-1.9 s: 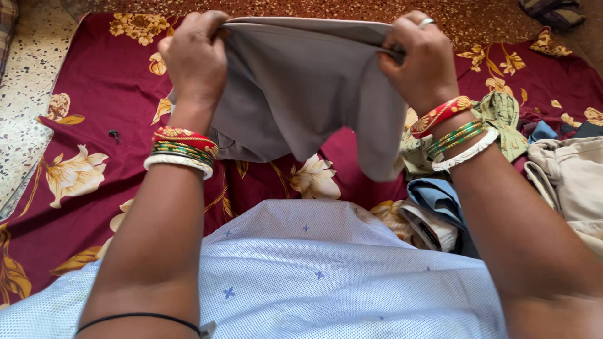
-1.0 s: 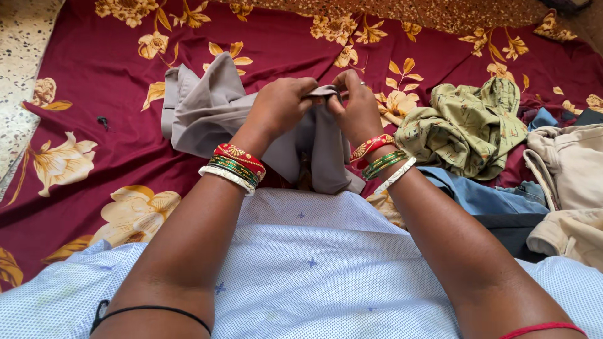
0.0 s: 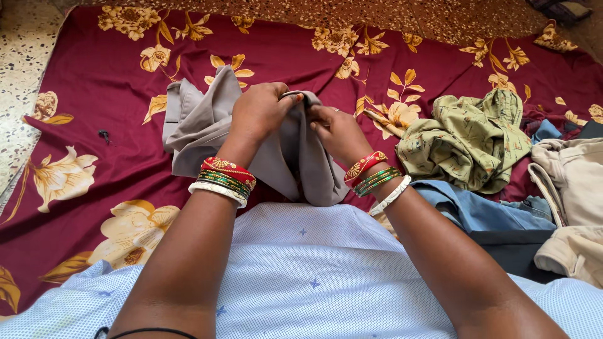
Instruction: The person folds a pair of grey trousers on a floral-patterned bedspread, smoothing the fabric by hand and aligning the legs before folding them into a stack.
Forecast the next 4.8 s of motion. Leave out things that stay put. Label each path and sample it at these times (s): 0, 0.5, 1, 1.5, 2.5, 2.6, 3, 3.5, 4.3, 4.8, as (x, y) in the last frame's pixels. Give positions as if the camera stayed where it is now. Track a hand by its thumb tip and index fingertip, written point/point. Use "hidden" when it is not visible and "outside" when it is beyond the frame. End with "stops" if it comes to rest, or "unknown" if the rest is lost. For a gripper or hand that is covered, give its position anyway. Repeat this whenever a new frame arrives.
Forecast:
grey trousers: (259, 143) (267, 145) (271, 146) (252, 139) (264, 146) (266, 149) (266, 149) (262, 140) (256, 139) (254, 143)
left hand: (299, 97)/(287, 99) (318, 117)/(304, 100) (324, 116)/(324, 105) (326, 119)/(328, 85) (283, 106)/(288, 102) (291, 111)/(298, 103) (297, 115)/(303, 105) (268, 96)/(283, 85) (328, 102)/(331, 91) (319, 98)/(322, 113)
right hand: (312, 125)/(309, 113) (341, 123)/(349, 113) (353, 117)/(353, 108) (340, 111)/(342, 104) (343, 105)/(354, 104) (329, 114)/(326, 103) (320, 133)/(314, 119) (348, 132)/(351, 119) (334, 104)/(338, 92) (330, 116)/(337, 103)

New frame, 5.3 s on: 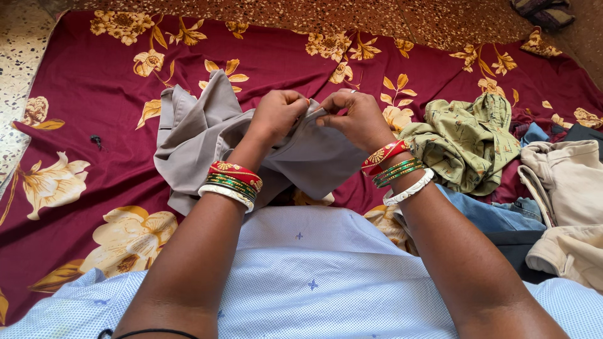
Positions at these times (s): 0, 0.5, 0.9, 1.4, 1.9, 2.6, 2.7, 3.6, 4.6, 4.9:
grey trousers: (250, 143) (251, 143) (250, 143) (243, 154) (264, 161) (204, 56) (196, 52) (240, 128) (240, 134) (208, 117)
left hand: (307, 101)/(309, 112) (318, 105)/(314, 105) (327, 105)/(326, 101) (294, 132)/(294, 131) (226, 186)/(226, 158) (102, 34)/(110, 23) (129, 53)/(131, 44) (221, 142)/(182, 130) (185, 116)/(183, 118) (107, 150)/(113, 174)
right hand: (319, 124)/(321, 111) (319, 118)/(328, 99) (326, 114)/(335, 104) (360, 109)/(362, 98) (422, 111)/(429, 106) (403, 67)/(410, 66) (409, 76)/(415, 75) (397, 154)/(402, 146) (396, 156)/(400, 147) (405, 161)/(406, 153)

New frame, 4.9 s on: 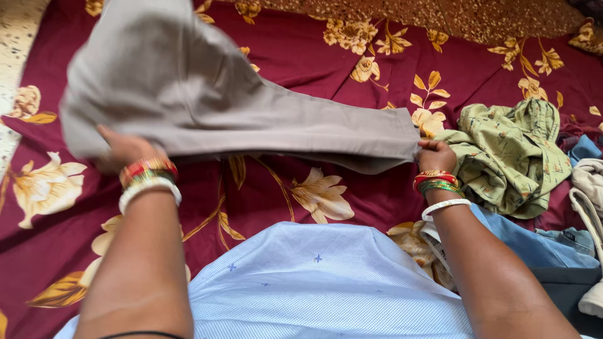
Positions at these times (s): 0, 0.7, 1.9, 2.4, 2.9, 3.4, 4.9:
grey trousers: (212, 99) (230, 122) (231, 128) (233, 128) (231, 124) (231, 117) (234, 125)
left hand: (103, 131)/(111, 156) (275, 168)/(262, 139) (286, 154)/(281, 123) (301, 154)/(300, 121) (276, 163)/(271, 134) (267, 145)/(260, 115) (221, 164)/(185, 133)
right hand: (418, 153)/(420, 144) (406, 162)/(419, 148) (395, 135)/(414, 133) (417, 126)/(426, 130) (360, 149)/(375, 127) (352, 113)/(349, 93) (383, 178)/(397, 152)

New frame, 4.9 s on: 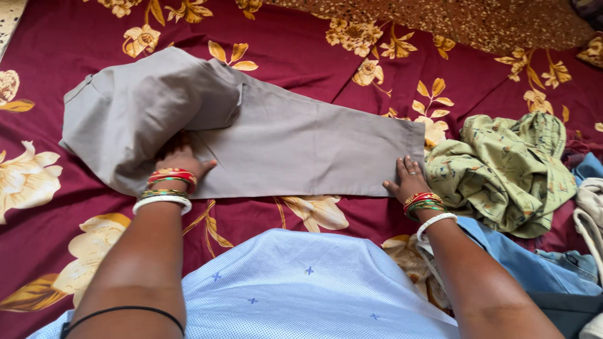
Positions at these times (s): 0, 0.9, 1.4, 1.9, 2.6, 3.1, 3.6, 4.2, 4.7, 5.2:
left hand: (217, 162)/(180, 128) (240, 154)/(212, 127) (291, 167)/(276, 136) (304, 159)/(296, 126) (269, 160)/(247, 133) (278, 152)/(261, 120) (285, 138)/(268, 112) (266, 145)/(243, 119) (285, 151)/(270, 122) (319, 144)/(297, 117)
right hand: (384, 182)/(399, 156) (381, 165)/(402, 147) (354, 164)/(373, 141) (303, 160)/(314, 135) (365, 163)/(386, 141) (355, 149)/(379, 124) (323, 144)/(341, 120) (370, 145)/(397, 127) (333, 150)/(355, 124) (314, 147)/(332, 123)

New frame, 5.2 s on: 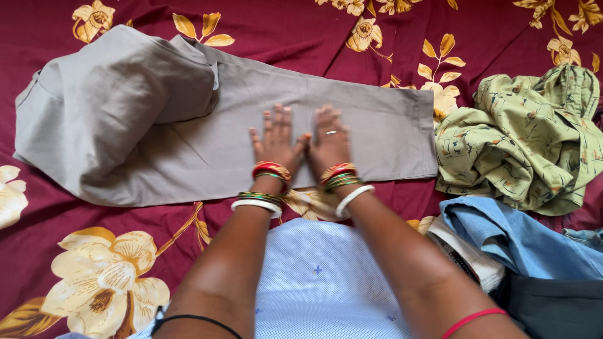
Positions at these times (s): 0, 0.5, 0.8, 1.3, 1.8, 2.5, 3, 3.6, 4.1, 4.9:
left hand: (308, 134)/(284, 106) (241, 141)/(216, 115) (274, 141)/(245, 114) (272, 146)/(252, 117) (277, 146)/(251, 121) (279, 152)/(260, 122) (285, 153)/(264, 124) (284, 156)/(263, 127) (320, 135)/(326, 137) (322, 134)/(323, 139)
right hand: (303, 137)/(321, 110) (369, 140)/(396, 118) (344, 137)/(371, 113) (333, 144)/(353, 115) (330, 139)/(351, 116) (375, 141)/(403, 120) (351, 142)/(375, 115) (394, 131)/(413, 119) (326, 145)/(339, 126) (331, 141)/(338, 131)

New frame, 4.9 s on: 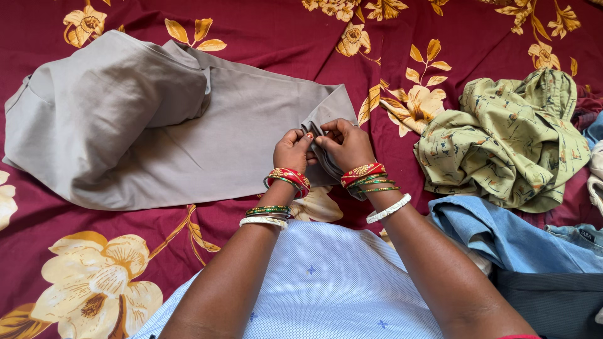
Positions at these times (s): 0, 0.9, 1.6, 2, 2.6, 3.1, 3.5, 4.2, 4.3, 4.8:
grey trousers: (200, 122) (201, 124) (199, 124) (201, 124) (202, 122) (201, 117) (201, 117) (204, 120) (204, 120) (250, 147)
left hand: (310, 132)/(311, 137) (317, 119)/(316, 124) (331, 115)/(340, 109) (346, 130)/(343, 114) (264, 151)/(248, 120) (238, 138)/(217, 105) (266, 149)/(246, 118) (264, 151)/(245, 119) (263, 151)/(245, 120) (315, 188)/(303, 152)
right hand: (319, 139)/(325, 129) (326, 124)/(332, 117) (341, 116)/(352, 105) (392, 100)/(397, 87) (378, 103)/(393, 89) (359, 129)/(387, 105) (295, 146)/(314, 116) (394, 130)/(415, 116) (395, 129)/(419, 117) (429, 113)/(454, 109)

